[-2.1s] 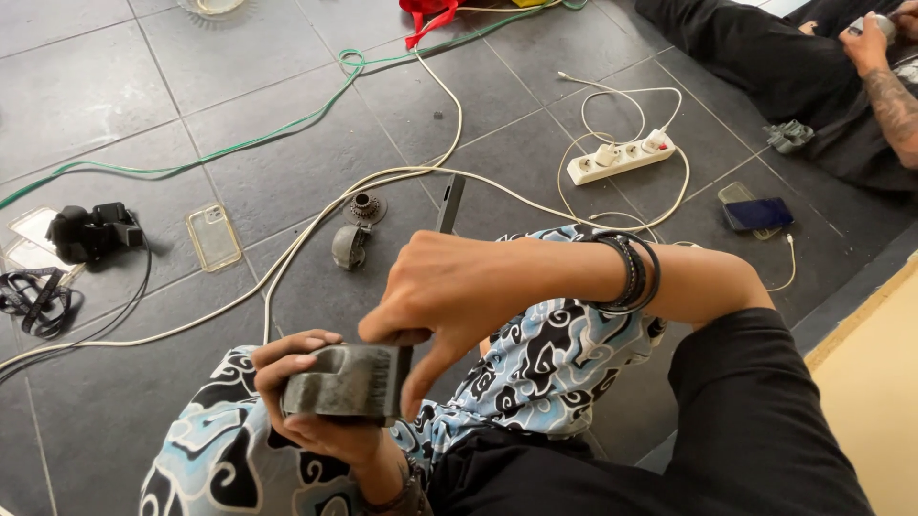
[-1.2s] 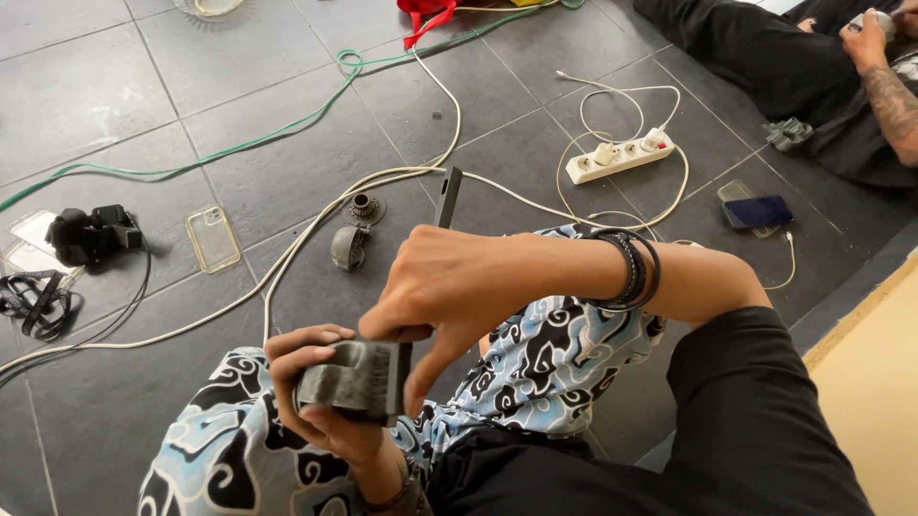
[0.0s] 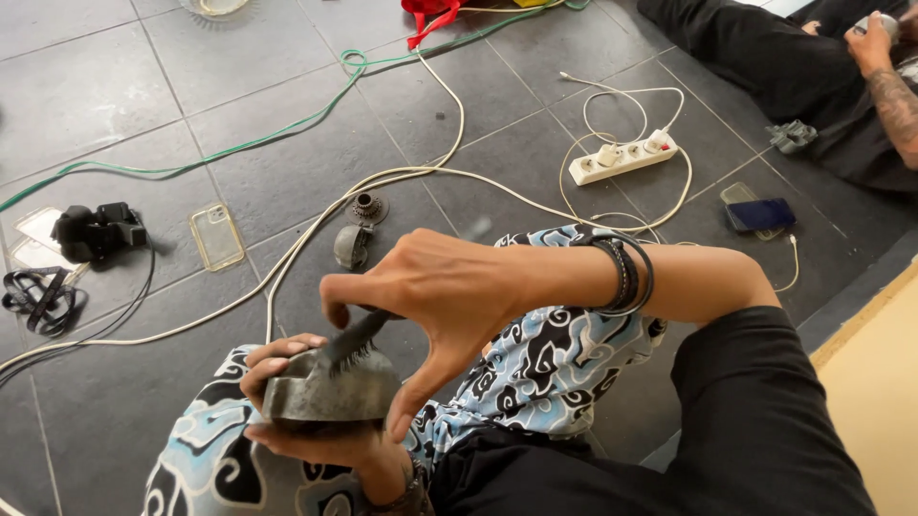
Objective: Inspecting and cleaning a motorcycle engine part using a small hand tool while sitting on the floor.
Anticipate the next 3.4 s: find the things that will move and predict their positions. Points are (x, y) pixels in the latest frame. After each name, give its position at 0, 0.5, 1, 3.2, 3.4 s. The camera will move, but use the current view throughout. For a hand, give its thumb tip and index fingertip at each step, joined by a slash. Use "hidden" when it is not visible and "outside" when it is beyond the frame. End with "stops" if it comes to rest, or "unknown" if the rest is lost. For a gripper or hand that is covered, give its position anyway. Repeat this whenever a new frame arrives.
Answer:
grey metal engine housing: (330, 388) (338, 382) (379, 318) (376, 329) (380, 328)
dark long-handled wire brush: (402, 294) (414, 332) (439, 298) (424, 305) (424, 305)
left hand: (247, 433)/(291, 372) (264, 450)/(275, 364) (109, 509)/(142, 461) unknown
right hand: (403, 440)/(352, 321) (366, 408)/(340, 351) (397, 322)/(364, 287) (386, 338)/(356, 300) (392, 344)/(359, 302)

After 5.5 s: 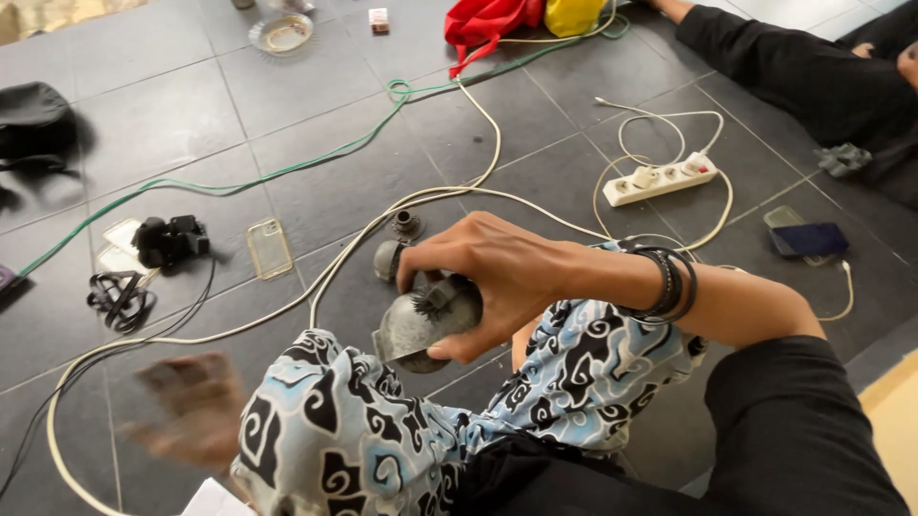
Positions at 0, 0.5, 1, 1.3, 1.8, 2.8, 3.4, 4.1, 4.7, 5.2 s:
grey metal engine housing: (427, 324) (398, 281) (405, 327) (384, 322) (359, 338) (379, 333) (381, 334) (378, 334) (388, 341) (405, 342)
dark long-handled wire brush: (466, 298) (449, 263) (459, 277) (434, 246) (456, 232) (444, 230) (439, 228) (446, 236) (445, 265) (448, 219)
right hand: (437, 353)/(412, 293) (406, 307)/(391, 242) (428, 353)/(392, 295) (413, 351)/(365, 262) (390, 277)/(388, 246) (419, 339)/(404, 285) (418, 336)/(414, 280) (427, 345)/(420, 288) (427, 359)/(423, 301) (423, 325)/(420, 270)

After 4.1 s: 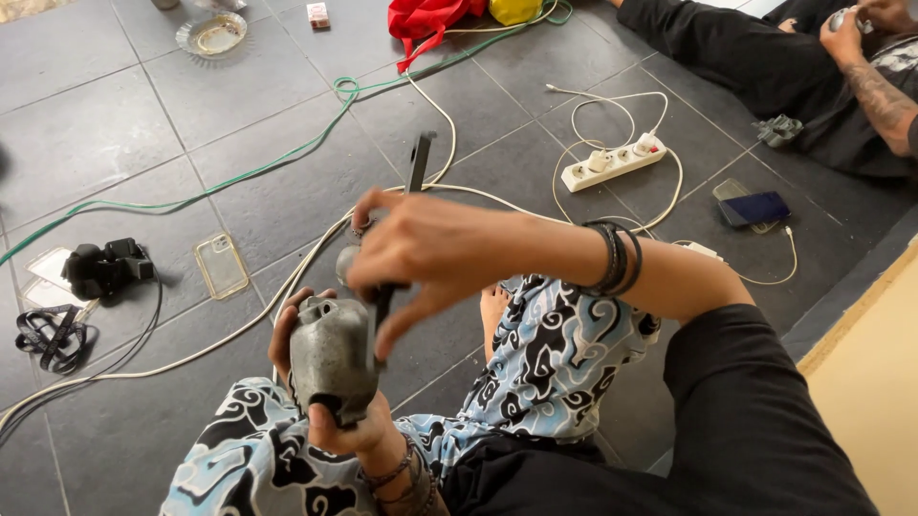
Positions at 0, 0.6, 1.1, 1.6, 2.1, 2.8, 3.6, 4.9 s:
grey metal engine housing: (333, 358) (343, 365) (362, 364) (364, 372) (370, 367) (377, 363) (335, 383) (335, 365)
dark long-handled wire brush: (397, 247) (398, 278) (397, 229) (392, 279) (391, 227) (391, 232) (392, 285) (403, 246)
left hand: (312, 406)/(294, 315) (322, 420)/(312, 322) (336, 419)/(334, 316) (362, 414)/(344, 319) (355, 419)/(332, 324) (378, 413)/(313, 331) (308, 439)/(299, 343) (322, 421)/(302, 331)
right hand: (386, 364)/(375, 304) (386, 381)/(378, 318) (379, 345)/(372, 285) (394, 405)/(382, 337) (381, 368)/(360, 301) (379, 369)/(370, 296) (397, 412)/(366, 343) (400, 369)/(388, 304)

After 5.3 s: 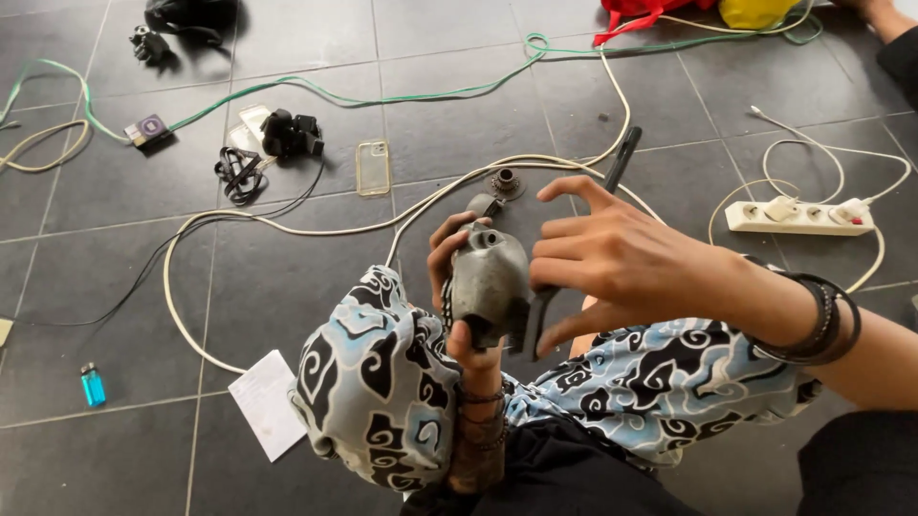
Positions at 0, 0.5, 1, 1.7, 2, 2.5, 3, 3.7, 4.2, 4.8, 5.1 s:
grey metal engine housing: (489, 287) (488, 282) (493, 289) (490, 296) (486, 293) (482, 291) (477, 293) (478, 305) (480, 322) (467, 305) (442, 295)
dark long-handled wire brush: (578, 241) (599, 193) (584, 249) (586, 261) (591, 243) (588, 230) (585, 225) (578, 234) (572, 242) (571, 256) (584, 213)
left hand: (460, 321)/(470, 240) (461, 315)/(470, 236) (460, 326)/(472, 244) (453, 334)/(475, 252) (449, 347)/(469, 248) (442, 345)/(464, 248) (433, 340)/(461, 248) (420, 339)/(466, 258) (415, 347)/(472, 274) (411, 337)/(450, 263) (396, 337)/(413, 252)
right hand: (540, 341)/(542, 284) (549, 306)/(564, 242) (545, 350)/(562, 282) (541, 338)/(545, 298) (541, 312)/(556, 275) (534, 303)/(550, 267) (531, 278)/(542, 243) (531, 276)/(544, 259) (534, 278)/(539, 271) (509, 237)/(562, 258) (534, 227)/(551, 226)

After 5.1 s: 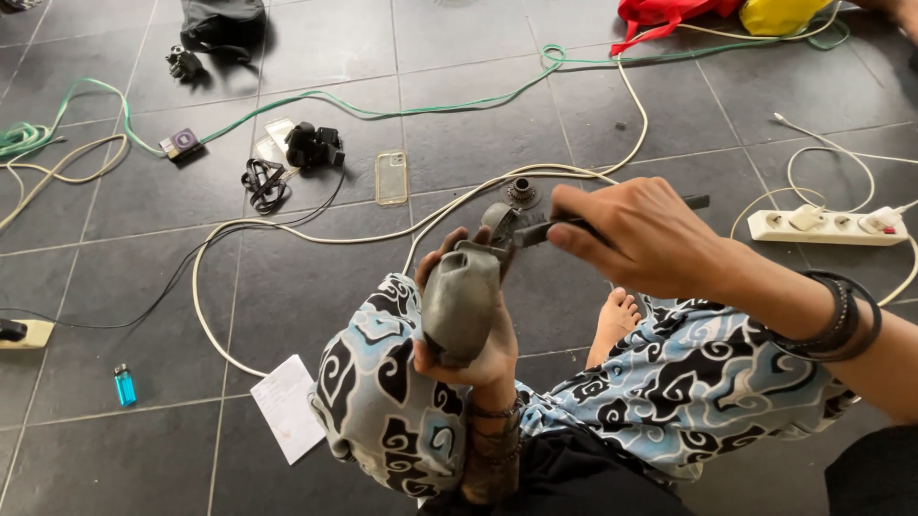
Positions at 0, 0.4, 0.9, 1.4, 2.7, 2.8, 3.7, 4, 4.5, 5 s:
grey metal engine housing: (460, 302) (483, 288) (475, 281) (469, 285) (559, 301) (560, 302) (503, 282) (501, 287) stops
dark long-handled wire brush: (602, 222) (590, 203) (573, 243) (574, 263) (635, 254) (636, 257) (618, 221) (613, 222) (620, 205) (609, 236)
left hand: (415, 343)/(433, 260) (434, 336)/(449, 230) (437, 310)/(444, 256) (432, 312)/(439, 259) (552, 370)/(573, 253) (578, 404)/(580, 253) (541, 285)/(486, 254) (531, 296)/(480, 260) (545, 286)/(478, 261) (521, 288)/(479, 263)
right hand: (552, 236)/(569, 235) (539, 248)/(555, 234) (521, 304)/(536, 271) (523, 320)/(544, 289) (569, 306)/(525, 260) (576, 308)/(528, 261) (541, 333)/(578, 267) (536, 336)/(571, 268) (535, 326)/(572, 260) (526, 349)/(570, 277)

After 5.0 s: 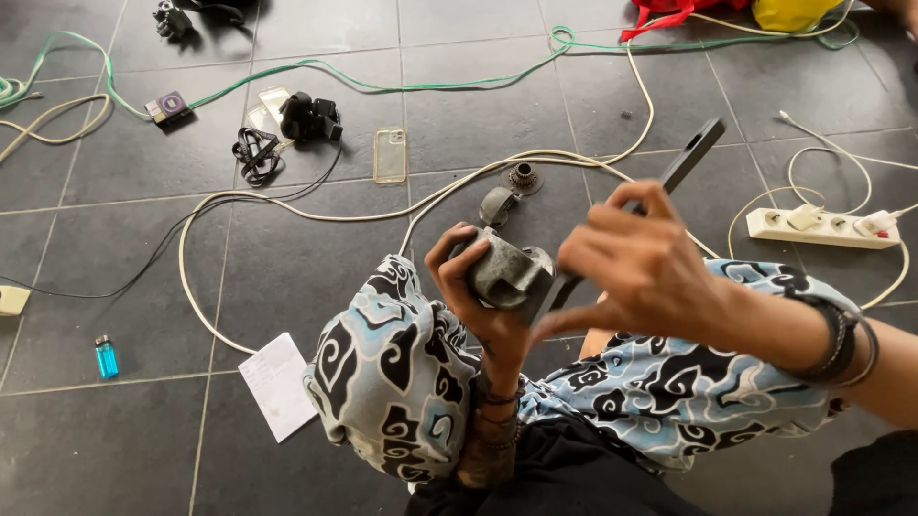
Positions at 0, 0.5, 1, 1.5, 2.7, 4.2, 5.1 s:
grey metal engine housing: (508, 274) (506, 274) (496, 275) (501, 281) (495, 271) (502, 299) (480, 314)
dark long-handled wire brush: (622, 224) (628, 218) (639, 200) (638, 202) (585, 205) (608, 231) (621, 269)
left hand: (530, 274)/(487, 246) (541, 265)/(479, 245) (537, 266)/(469, 246) (527, 265)/(474, 261) (437, 283)/(478, 228) (419, 318)/(465, 211) (434, 330)/(449, 224)
right hand: (531, 336)/(579, 265) (530, 338)/(577, 266) (533, 321)/(585, 252) (555, 320)/(587, 252) (576, 209)/(562, 198) (601, 251)/(598, 246) (607, 284)/(590, 272)

